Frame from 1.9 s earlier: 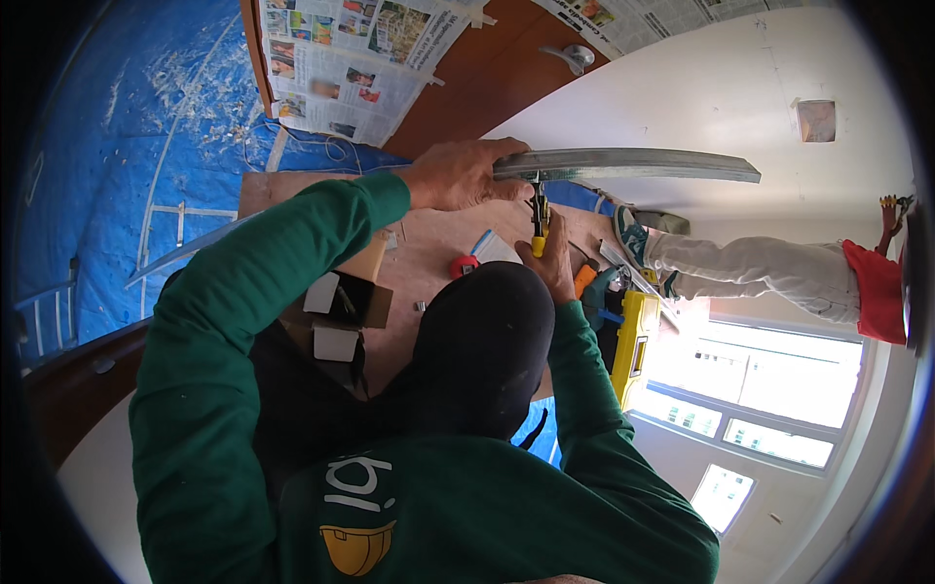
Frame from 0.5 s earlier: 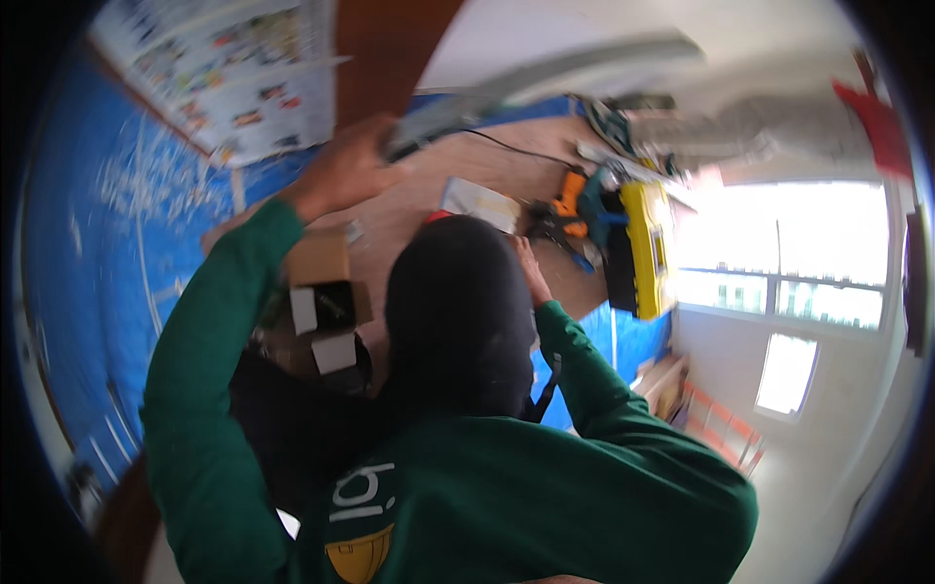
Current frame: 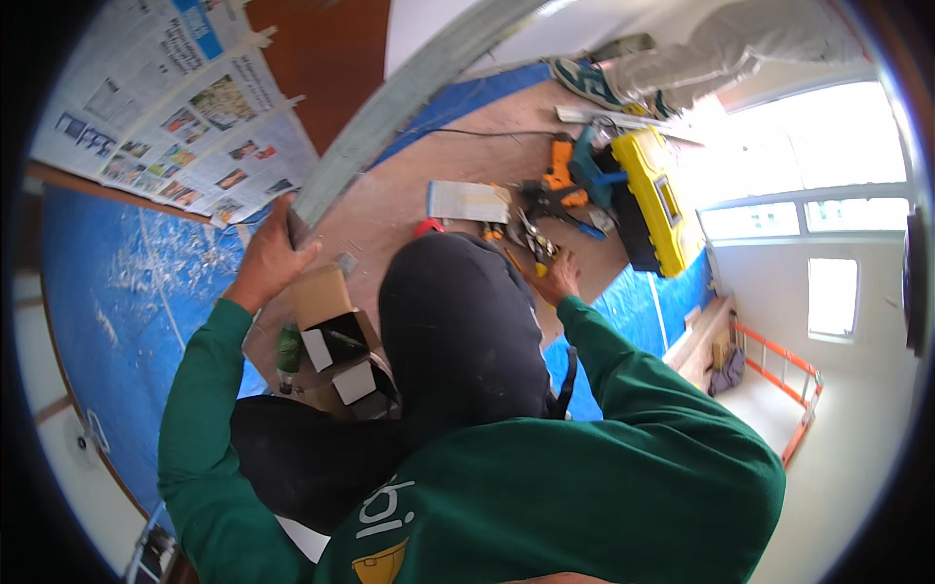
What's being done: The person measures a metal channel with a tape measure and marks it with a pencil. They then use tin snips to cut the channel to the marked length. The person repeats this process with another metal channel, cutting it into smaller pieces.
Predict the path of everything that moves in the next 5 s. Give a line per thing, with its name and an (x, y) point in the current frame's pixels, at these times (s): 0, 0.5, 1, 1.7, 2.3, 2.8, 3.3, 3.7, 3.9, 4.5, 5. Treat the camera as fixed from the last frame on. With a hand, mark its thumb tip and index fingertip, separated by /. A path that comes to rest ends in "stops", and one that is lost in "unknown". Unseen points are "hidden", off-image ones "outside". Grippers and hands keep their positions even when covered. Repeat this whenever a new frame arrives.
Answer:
long metal channel: (314, 204) (325, 215) (251, 330) (232, 307) (251, 287) (235, 274) (223, 280) (246, 283) (244, 276) (221, 294) (204, 271)
left hand: (317, 239)/(295, 196) (342, 249)/(324, 199) (193, 351)/(220, 364) (187, 354)/(194, 317) (116, 374)/(118, 335) (97, 344)/(105, 311) (98, 350)/(107, 308) (111, 385)/(109, 347) (111, 362)/(116, 325) (100, 386)/(98, 350) (99, 366)/(97, 318)
right hand: (524, 274)/(559, 249) outside (127, 105)/(150, 41) outside (601, 45)/(575, 44) (543, 152)/(521, 120) (603, 78)/(587, 60) (711, 118)/(715, 113) (757, 121)/(753, 113) (729, 98)/(735, 90) (624, 135)/(619, 123)

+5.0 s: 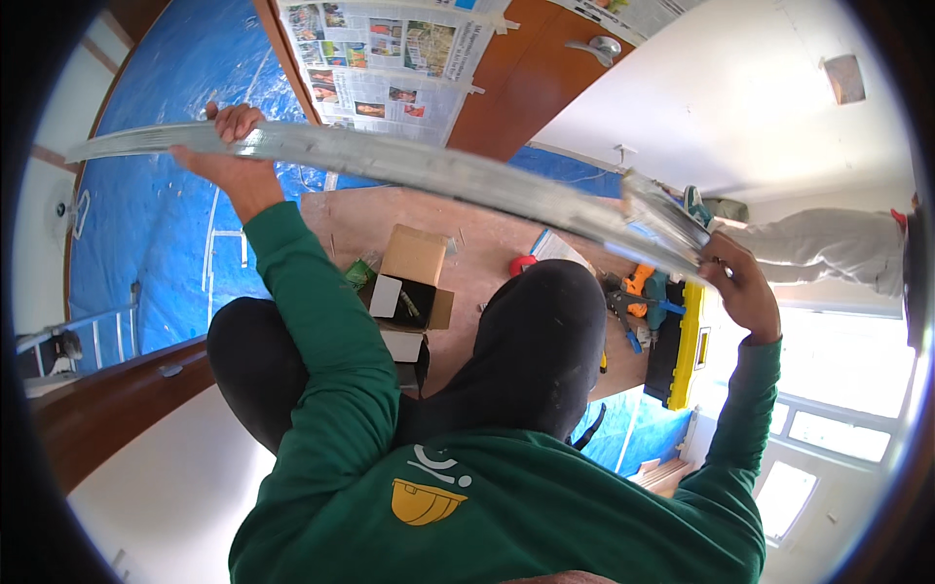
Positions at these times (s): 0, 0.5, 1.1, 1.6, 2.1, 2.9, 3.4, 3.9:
long metal channel: (394, 161) (409, 185) (405, 189) (400, 181) (415, 194) (509, 228) (530, 225) (549, 214)
left hand: (168, 150)/(210, 109) (177, 152)/(218, 123) (177, 178)/(213, 141) (174, 170)/(210, 132) (199, 166)/(234, 135) (213, 172)/(243, 152) (205, 171)/(227, 146) (206, 199)/(224, 201)
right hand: (716, 279)/(715, 269) (823, 272)/(819, 256) (807, 287)/(808, 283) (810, 266)/(815, 263) (774, 245)/(769, 231) (804, 203)/(790, 195) (735, 239)/(725, 221) (843, 269)/(841, 250)

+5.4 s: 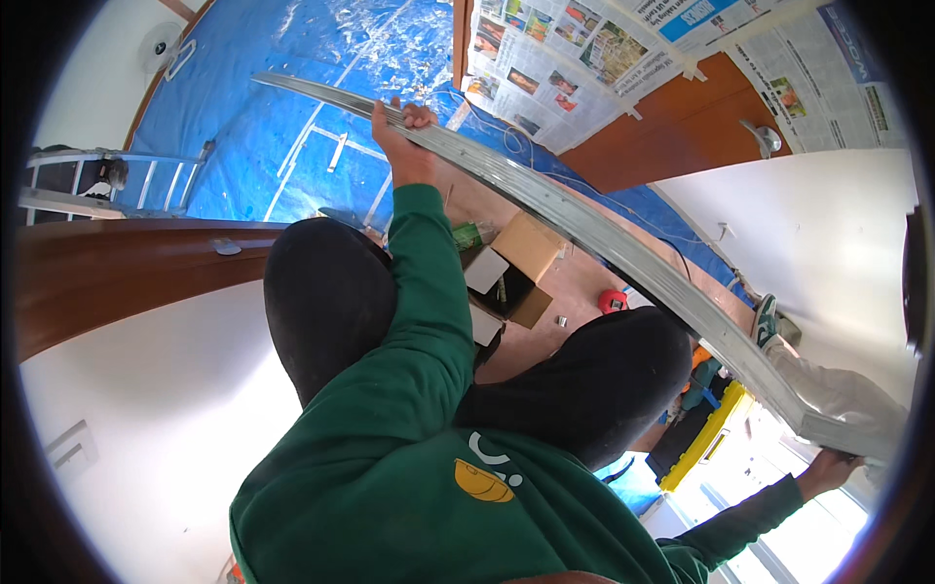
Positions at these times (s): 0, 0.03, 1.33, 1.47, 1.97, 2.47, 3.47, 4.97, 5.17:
long metal channel: (526, 187) (528, 188) (545, 177) (540, 176) (518, 87) (561, 192) (539, 174) stops
short metal channel piece: hidden hidden hidden hidden (833, 470) (822, 466) (777, 386) (662, 102) (651, 93)
left hand: (368, 99)/(393, 94) (370, 97)/(395, 92) (393, 87)/(424, 87) (384, 92)/(413, 92) (390, 113)/(407, 106) (445, 119)/(427, 114) (474, 71)/(449, 64) outside/(677, 9) outside
right hand: (861, 441)/(865, 432) (864, 437)/(868, 425) (808, 362)/(812, 340) (874, 382)/(879, 370) (846, 480)/(849, 475) (831, 465)/(844, 459) (818, 386)/(812, 378) (780, 192)/(746, 172) (762, 191)/(727, 177)

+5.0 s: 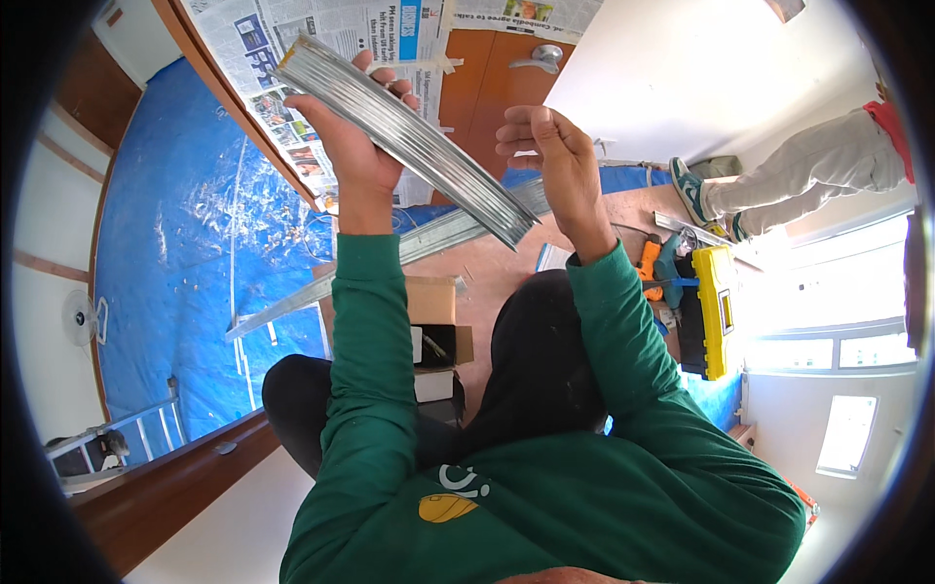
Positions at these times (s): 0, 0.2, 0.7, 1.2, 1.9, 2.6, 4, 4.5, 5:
short metal channel piece: (406, 139) (397, 138) (375, 132) (348, 113) (507, 139) (529, 161) (638, 200) (532, 209) (414, 231)
yellow pencil: (614, 329) (614, 329) (614, 329) (614, 329) (614, 329) (614, 329) (614, 329) (586, 334) (593, 337)
left hand: (281, 111)/(365, 59) (265, 117)/(345, 65) (254, 127)/(321, 77) (236, 111)/(334, 47) (420, 91)/(539, 182) (455, 91)/(563, 178) (651, 189)/(600, 184) (529, 271)/(505, 194) (434, 257)/(436, 191)
right hand: (540, 107)/(509, 119) (524, 124)/(499, 138) (491, 160)/(493, 147) (553, 130)/(545, 108) (612, 38)/(446, 28) (657, 59)/(509, 56) (712, 156)/(679, 162) (591, 340)/(593, 336) (583, 340)/(589, 338)

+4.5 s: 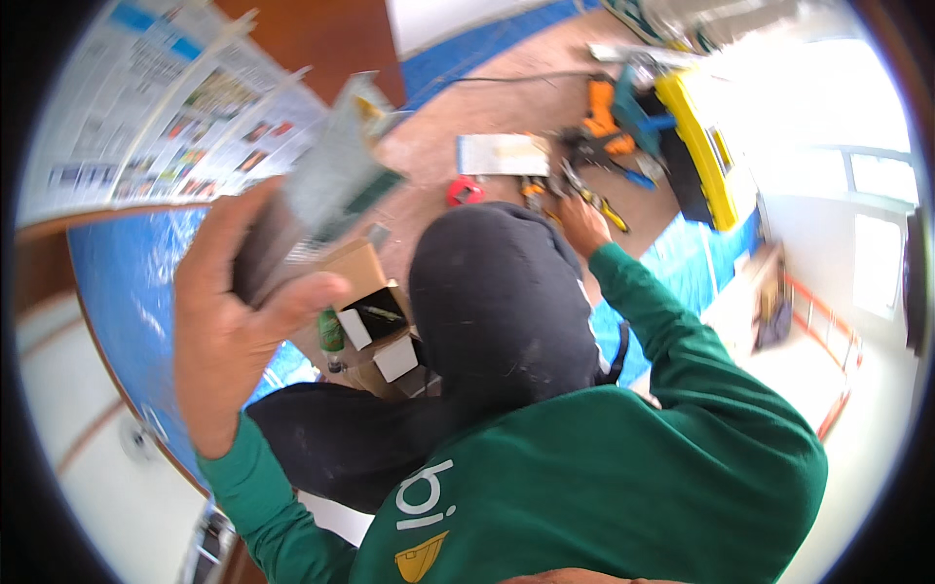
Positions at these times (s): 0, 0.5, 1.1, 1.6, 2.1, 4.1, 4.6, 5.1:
short metal channel piece: (318, 190) (240, 279) (250, 353) (173, 459) hidden hidden hidden hidden
yellow pencil: (555, 218) (567, 240) (603, 314) (538, 339) hidden hidden hidden hidden
left hand: (347, 288)/(279, 190) (278, 287)/(227, 229) (306, 336)/(252, 273) (202, 475)/(168, 431) unknown
right hand: (567, 217)/(568, 211) (559, 218)/(566, 211) (554, 351)/(532, 336) (535, 387)/(547, 361) unknown

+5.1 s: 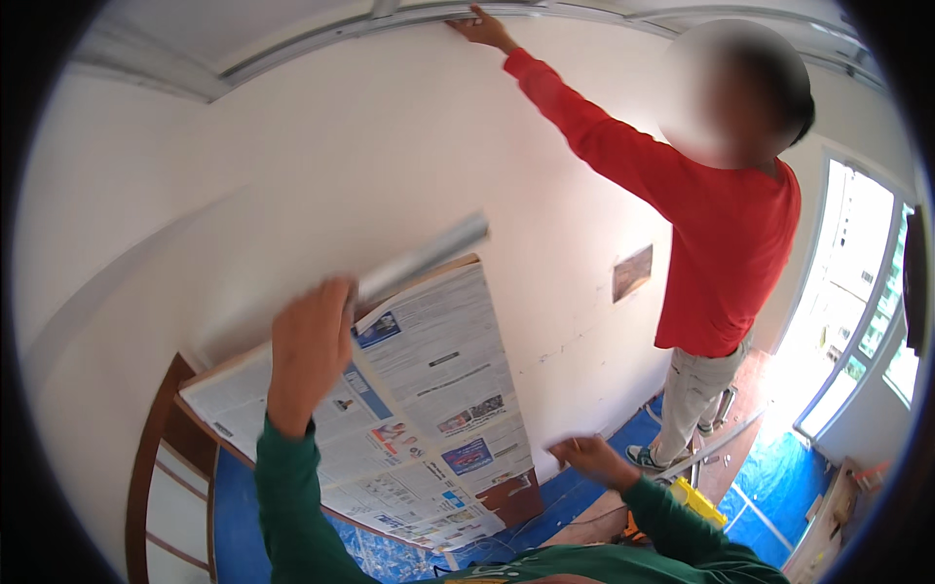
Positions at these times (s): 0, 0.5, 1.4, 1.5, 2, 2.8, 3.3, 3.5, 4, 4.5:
short metal channel piece: (373, 283) (506, 432) (427, 409) (419, 390) (340, 198) (287, 37) (280, 42) (294, 46) (295, 45) (286, 47)
yellow pencil: (573, 445) (602, 452) (756, 466) (724, 458) (693, 432) (673, 386) (650, 322) (633, 324) (702, 344) (669, 331)
left hand: (346, 307)/(350, 294) (486, 451)/(474, 442) (417, 428)/(406, 424) (403, 416)/(392, 413) (305, 209)/(319, 177) (284, 25)/(288, 13) (291, 21)/(290, 18) (294, 35)/(300, 24) (295, 46)/(304, 31) (288, 43)/(302, 26)
right hand: (560, 455)/(554, 459) (659, 544)/(659, 550) (802, 522)/(630, 437) (750, 499)/(622, 433) (675, 418)/(646, 425) (653, 375)/(629, 378) (622, 313)/(595, 315) (600, 323)/(579, 324) (684, 327)/(661, 332) (654, 319)/(632, 326)

